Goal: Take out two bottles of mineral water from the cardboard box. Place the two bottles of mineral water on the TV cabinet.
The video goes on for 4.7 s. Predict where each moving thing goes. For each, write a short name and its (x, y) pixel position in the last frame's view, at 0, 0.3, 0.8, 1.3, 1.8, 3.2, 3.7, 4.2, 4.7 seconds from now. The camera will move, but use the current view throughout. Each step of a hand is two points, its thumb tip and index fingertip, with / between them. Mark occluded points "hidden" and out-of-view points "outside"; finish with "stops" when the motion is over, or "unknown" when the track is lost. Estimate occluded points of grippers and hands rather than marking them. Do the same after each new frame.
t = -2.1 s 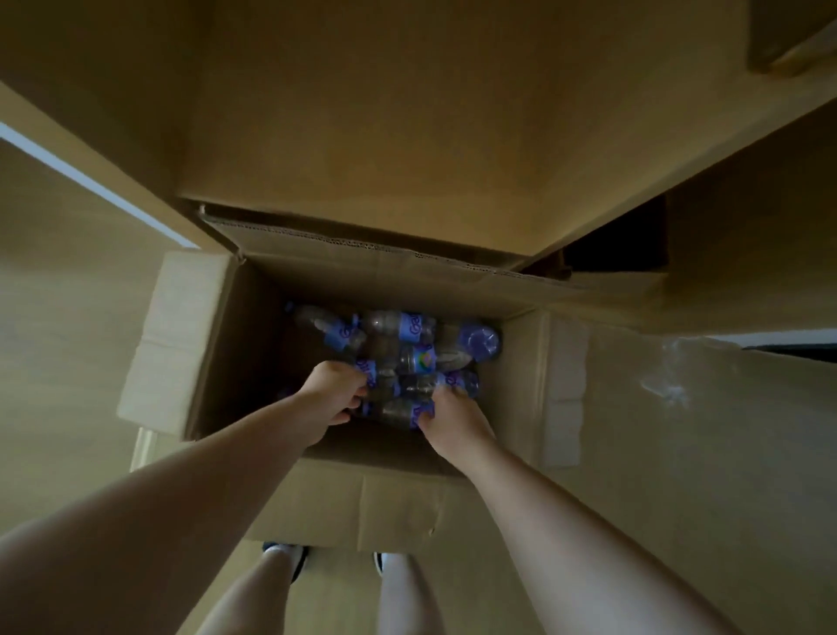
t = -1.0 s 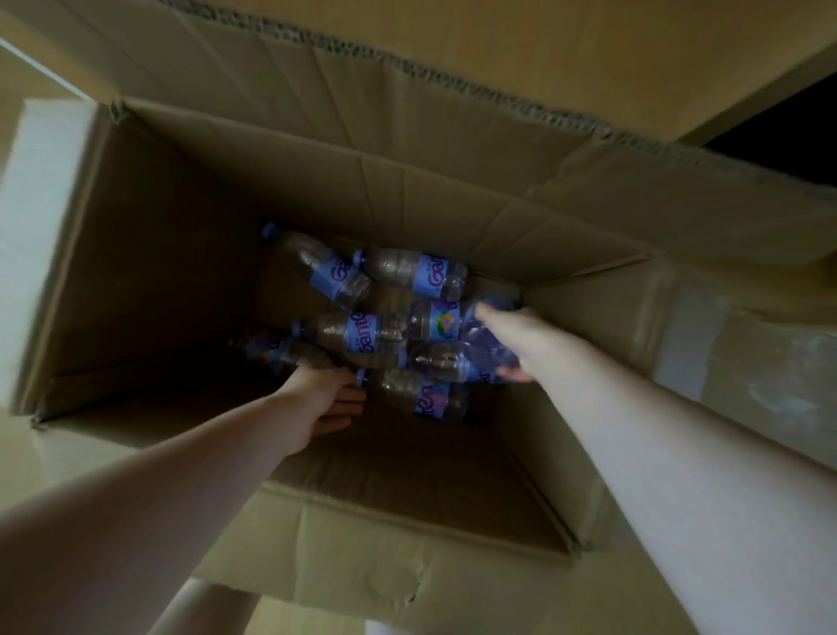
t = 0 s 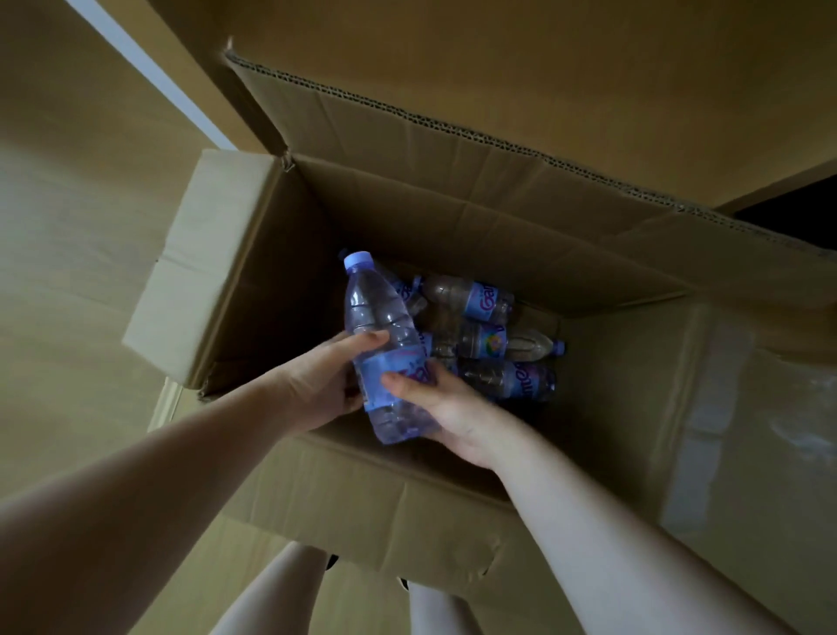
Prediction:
clear water bottle with blue label: (386, 354) (357, 330) (356, 337) (353, 338) (358, 336) hidden hidden hidden hidden
clear water bottle with blue label: (438, 347) (438, 347) (438, 347) (438, 347) (386, 305) hidden hidden hidden hidden
left hand: (401, 344)/(405, 341) (389, 295)/(345, 311) (383, 328)/(346, 326) (380, 332)/(337, 329) (382, 336)/(343, 325) unknown
right hand: (375, 382)/(382, 364) (337, 380)/(382, 343) (419, 349)/(423, 342) (423, 356)/(423, 321) (411, 368)/(414, 324) unknown

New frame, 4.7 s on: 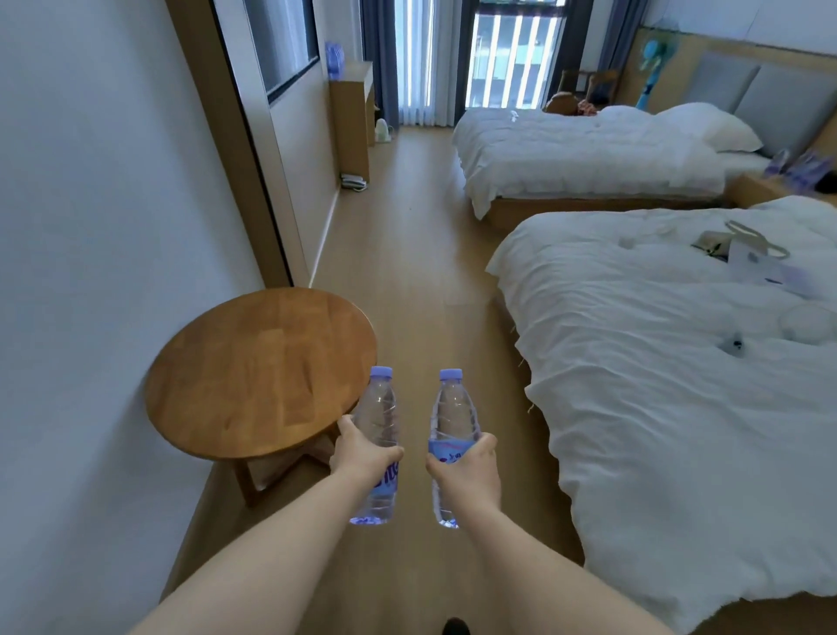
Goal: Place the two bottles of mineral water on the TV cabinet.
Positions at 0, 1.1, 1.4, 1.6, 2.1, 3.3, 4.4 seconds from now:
clear water bottle with blue label: (375, 448) (433, 207) (438, 180) (437, 162) (412, 135) (400, 95) (398, 69)
clear water bottle with blue label: (454, 448) (467, 204) (467, 175) (466, 157) (442, 134) (419, 92) (412, 67)
left hand: (404, 447)/(361, 420) (447, 206)/(427, 198) (450, 179)/(430, 173) (448, 160)/(428, 157) (421, 135)/(407, 130) (407, 94)/(396, 94) (403, 67)/(394, 68)
right hand: (425, 452)/(467, 439) (452, 204)/(472, 199) (457, 175)/(471, 171) (458, 158)/(470, 153) (436, 134)/(447, 131) (415, 92)/(422, 90) (407, 65)/(414, 65)

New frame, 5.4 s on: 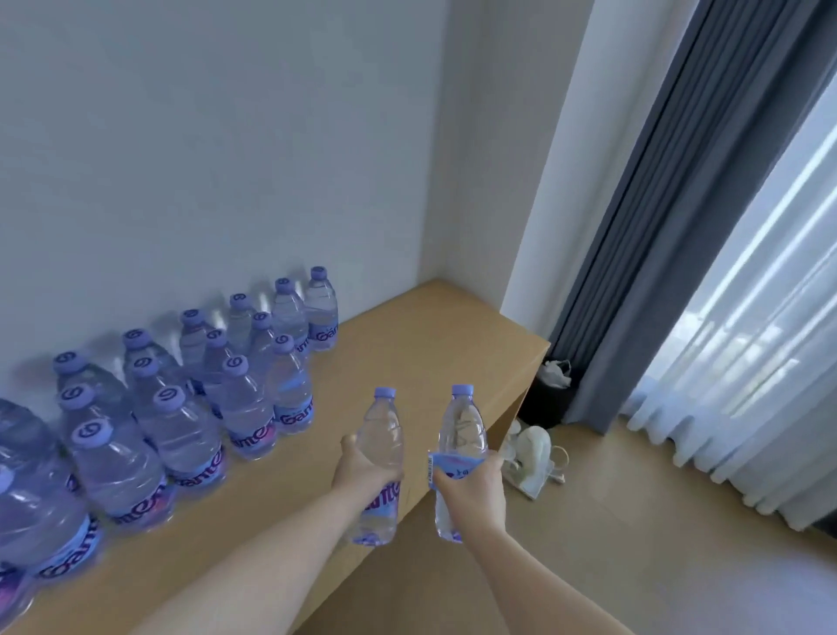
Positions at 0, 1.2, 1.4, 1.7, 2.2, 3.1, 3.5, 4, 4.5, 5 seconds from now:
clear water bottle with blue label: (378, 469) (349, 346) (343, 338) (335, 325) (343, 329) (334, 324) (322, 325) stops
clear water bottle with blue label: (459, 462) (377, 334) (369, 325) (361, 314) (367, 326) (364, 317) (353, 312) (354, 313) (367, 309) (364, 318)
left hand: (401, 470)/(365, 441) (364, 354)/(326, 351) (358, 350)/(315, 345) (345, 348)/(313, 330) (357, 351)/(322, 337) (347, 337)/(319, 333) (338, 346)/(321, 357) (346, 361)/(350, 355) (353, 346)/(352, 335) (356, 347)/(347, 328)
right hand: (432, 468)/(469, 461) (362, 359)/(376, 335) (354, 352)/(365, 327) (346, 350)/(356, 319) (357, 365)/(362, 328) (350, 341)/(352, 323) (340, 338)/(343, 321) (341, 334)/(344, 324) (353, 328)/(352, 309) (356, 335)/(355, 317)

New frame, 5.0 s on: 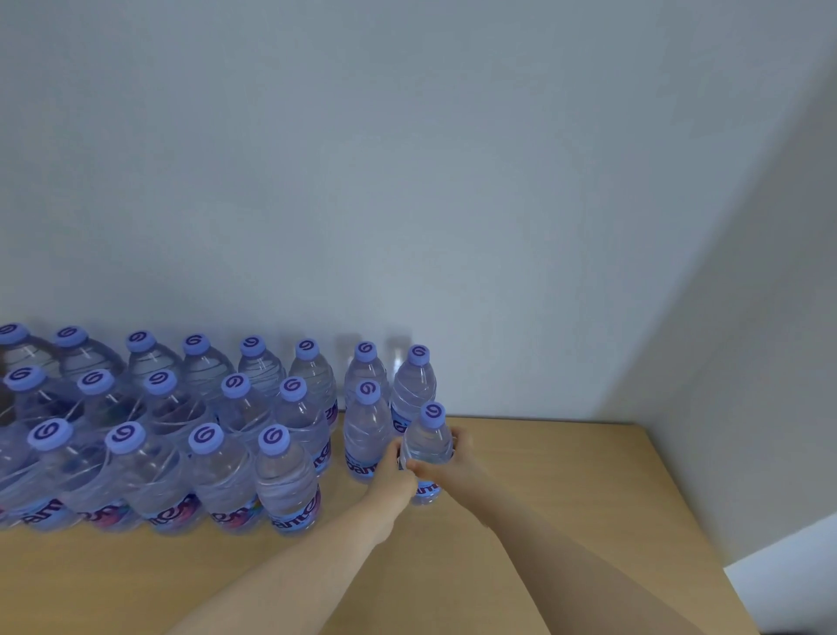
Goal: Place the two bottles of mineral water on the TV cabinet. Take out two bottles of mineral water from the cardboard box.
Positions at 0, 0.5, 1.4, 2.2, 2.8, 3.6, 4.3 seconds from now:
clear water bottle with blue label: (426, 453) (430, 457) (428, 459) (415, 431) (418, 439) (418, 439) hidden
left hand: (410, 475)/(419, 440) (435, 491)/(427, 440) (372, 494)/(373, 478) (380, 444)/(360, 415) (354, 501)/(359, 506) outside unknown
right hand: (407, 467)/(435, 434) (417, 482)/(414, 439) (408, 495)/(432, 459) (395, 466)/(423, 446) (393, 497)/(408, 478) outside unknown

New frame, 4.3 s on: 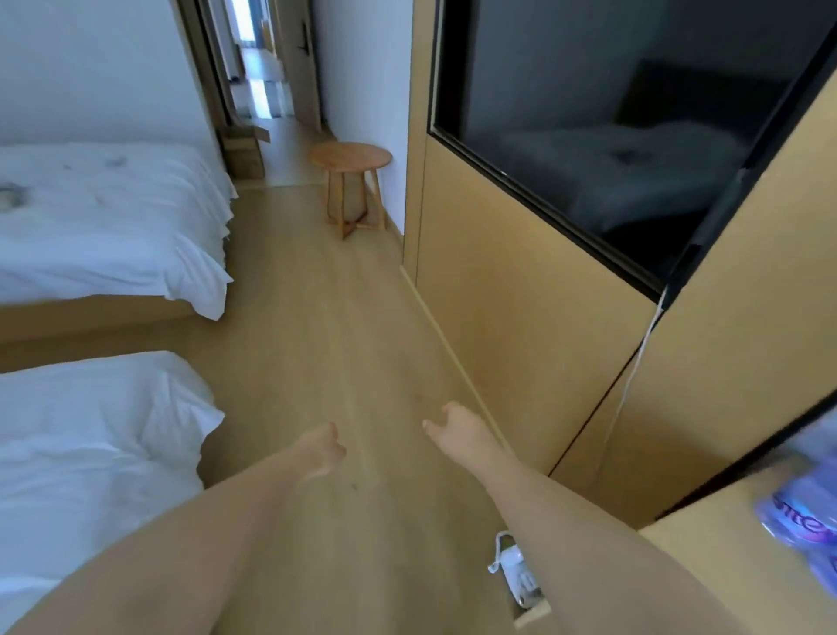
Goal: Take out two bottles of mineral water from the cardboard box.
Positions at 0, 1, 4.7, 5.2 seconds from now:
left hand: (336, 445)/(330, 436) (269, 244)/(265, 246) unknown
right hand: (424, 420)/(445, 416) (307, 232)/(320, 234) unknown

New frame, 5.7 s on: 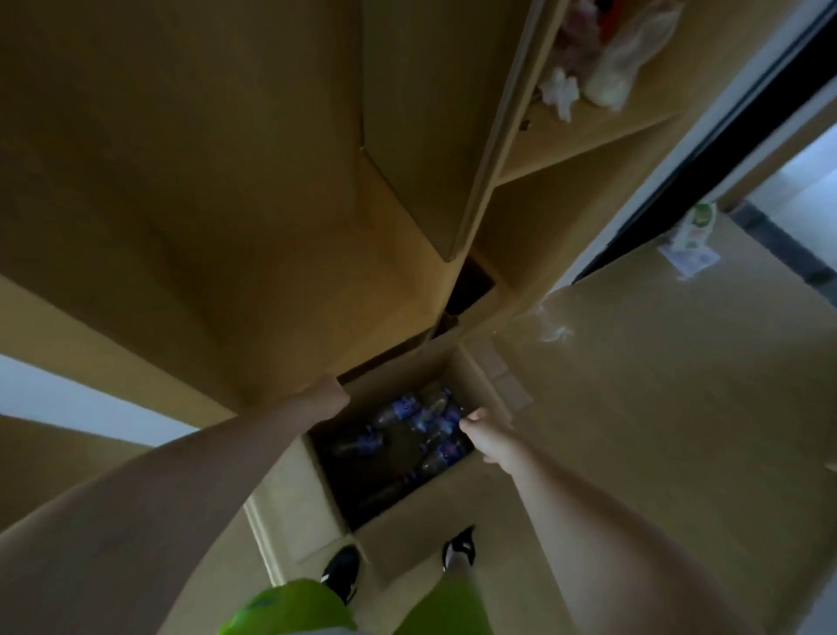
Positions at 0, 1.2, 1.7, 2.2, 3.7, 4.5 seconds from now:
clear water bottle with colorful label: hidden (386, 471) (380, 485) (377, 481) (367, 475) (366, 482)
left hand: (336, 394)/(337, 393) (373, 461)/(379, 462) (371, 478)/(372, 481) (373, 487)/(371, 484) (371, 456)/(364, 469) (369, 466)/(366, 474)
right hand: (460, 420)/(465, 429) (410, 451)/(411, 453) (400, 482)/(397, 479) (392, 473)/(396, 470) (362, 445)/(360, 435) (360, 465)/(359, 463)

